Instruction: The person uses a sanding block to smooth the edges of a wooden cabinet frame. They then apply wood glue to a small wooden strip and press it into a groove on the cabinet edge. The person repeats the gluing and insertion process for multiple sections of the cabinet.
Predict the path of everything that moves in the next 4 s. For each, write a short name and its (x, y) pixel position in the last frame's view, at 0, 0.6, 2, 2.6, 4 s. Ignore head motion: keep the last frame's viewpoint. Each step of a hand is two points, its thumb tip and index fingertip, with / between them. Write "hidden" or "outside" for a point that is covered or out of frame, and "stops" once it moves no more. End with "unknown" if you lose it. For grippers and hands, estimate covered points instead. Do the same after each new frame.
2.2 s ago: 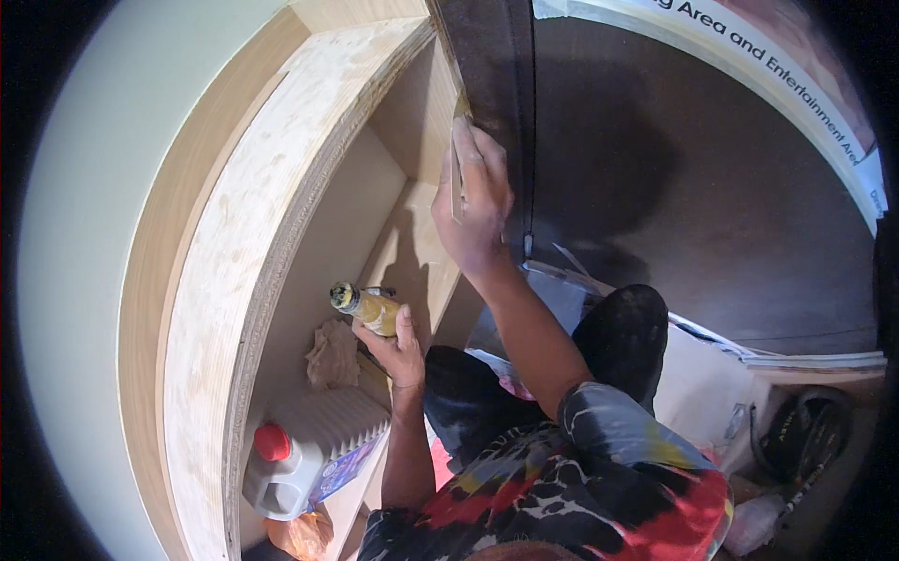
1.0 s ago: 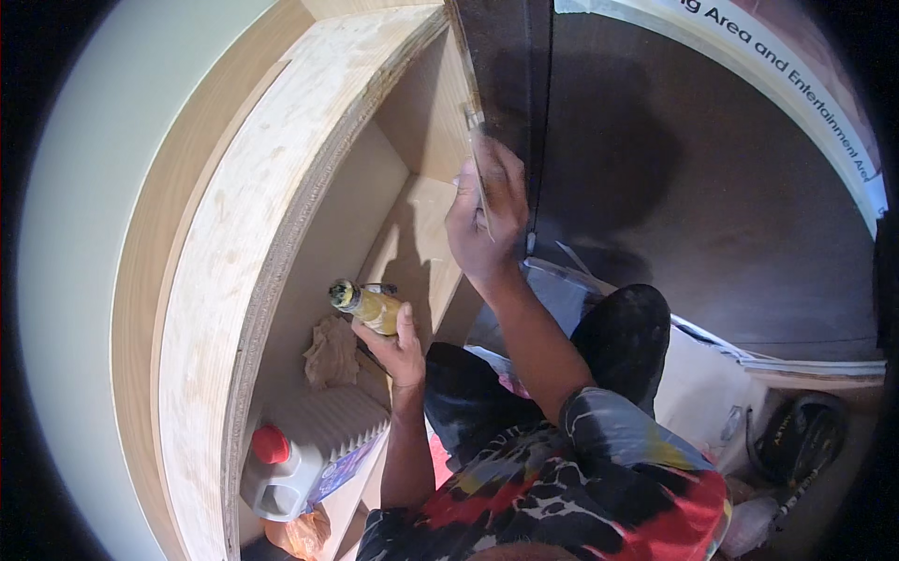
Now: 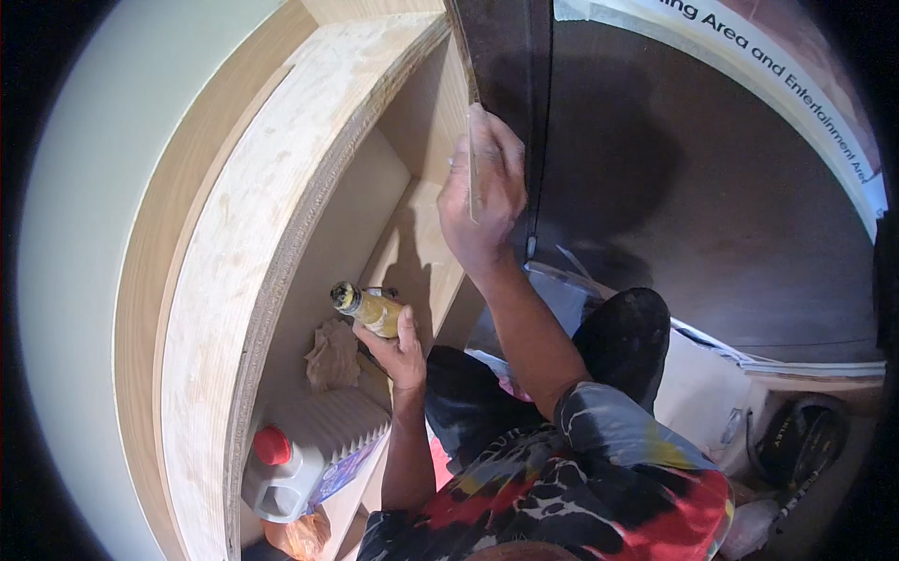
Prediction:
thin wooden strip: (472, 157) (476, 154) (491, 177) (452, 137) (478, 178)
right hand: (470, 142)/(479, 109) (473, 144)/(476, 112) (479, 162)/(481, 126) (456, 133)/(462, 90) (475, 168)/(478, 135)

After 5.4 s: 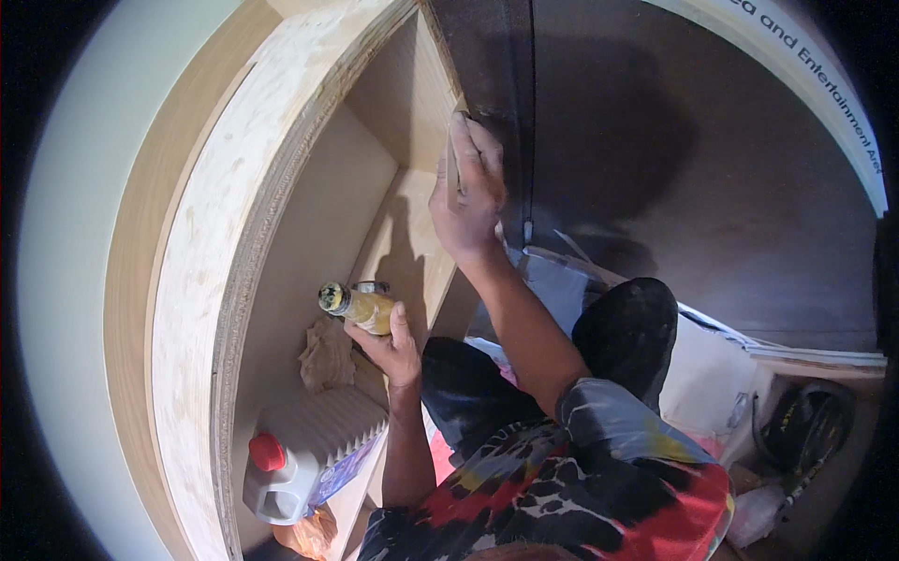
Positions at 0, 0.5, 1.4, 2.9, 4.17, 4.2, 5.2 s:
small bottle of yellow glue: (360, 307) (358, 309) (357, 310) (416, 321) (404, 329) (405, 329) (413, 332)
thin wooden strip: (454, 157) (464, 167) (456, 184) (512, 305) (502, 307) (503, 308) (510, 309)
left hand: (394, 306)/(356, 303) (391, 307)/(355, 302) (390, 308)/(352, 303) (379, 347)/(386, 307) (362, 353)/(371, 315) (365, 354)/(374, 315) (389, 353)/(397, 320)
right hand: (451, 153)/(457, 121) (461, 163)/(468, 130) (450, 176)/(447, 149) (513, 305)/(500, 315) (498, 311)/(487, 321) stops

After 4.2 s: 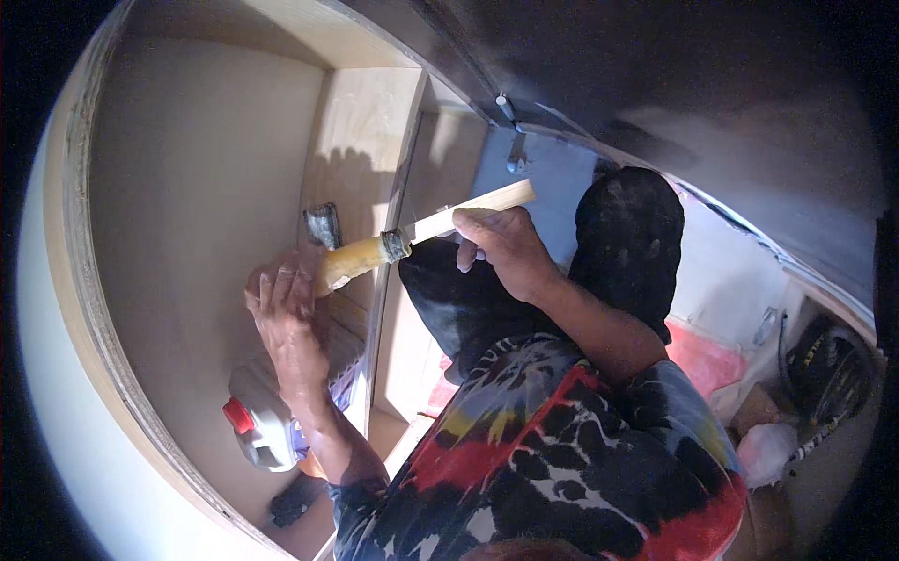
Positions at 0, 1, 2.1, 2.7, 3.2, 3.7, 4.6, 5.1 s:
small bottle of yellow glue: (346, 261) (358, 261) (309, 255) stops
thin wooden strip: (464, 213) (473, 214) (487, 118) (387, 82) (379, 88) (363, 69) (341, 85) (334, 79)
left hand: (309, 298)/(306, 255) (336, 289)/(335, 253) (340, 242)/(304, 241) (338, 241)/(298, 249) stops
right hand: (456, 219)/(448, 231) (462, 219)/(451, 228) (461, 119)/(450, 117) (372, 67)/(365, 38) (373, 89)/(362, 49) (358, 63)/(354, 27) (343, 78)/(329, 39) (338, 70)/(320, 32)

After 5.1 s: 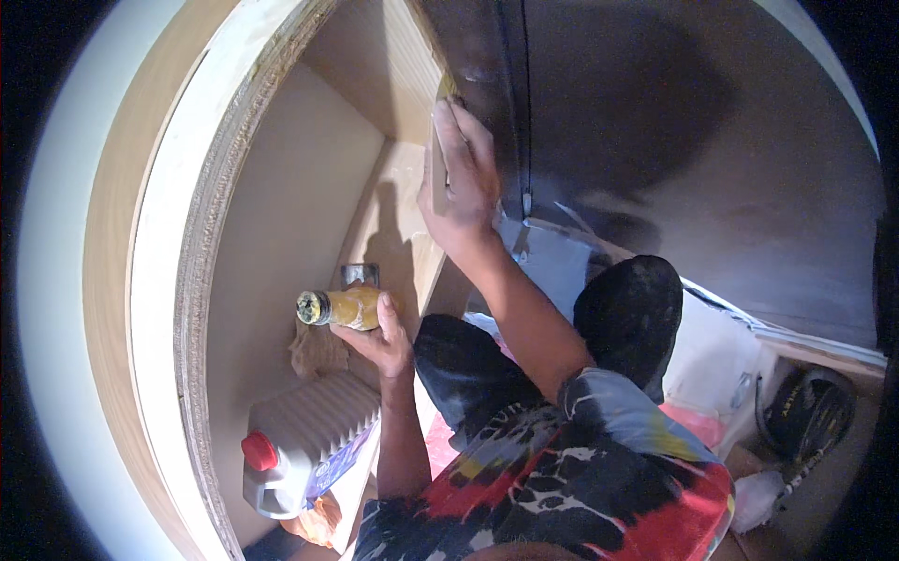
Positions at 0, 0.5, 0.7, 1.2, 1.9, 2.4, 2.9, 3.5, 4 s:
thin wooden strip: (440, 147) (432, 148) (439, 128) (484, 179) (442, 123) (446, 121) (426, 135) (391, 157) (447, 132)
right hand: (441, 141)/(444, 103) (437, 146)/(437, 100) (432, 136)/(439, 81) (473, 166)/(476, 140) (430, 112)/(440, 79) (441, 113)/(446, 75) (422, 132)/(430, 84) (391, 162)/(393, 105) (437, 116)/(449, 81)

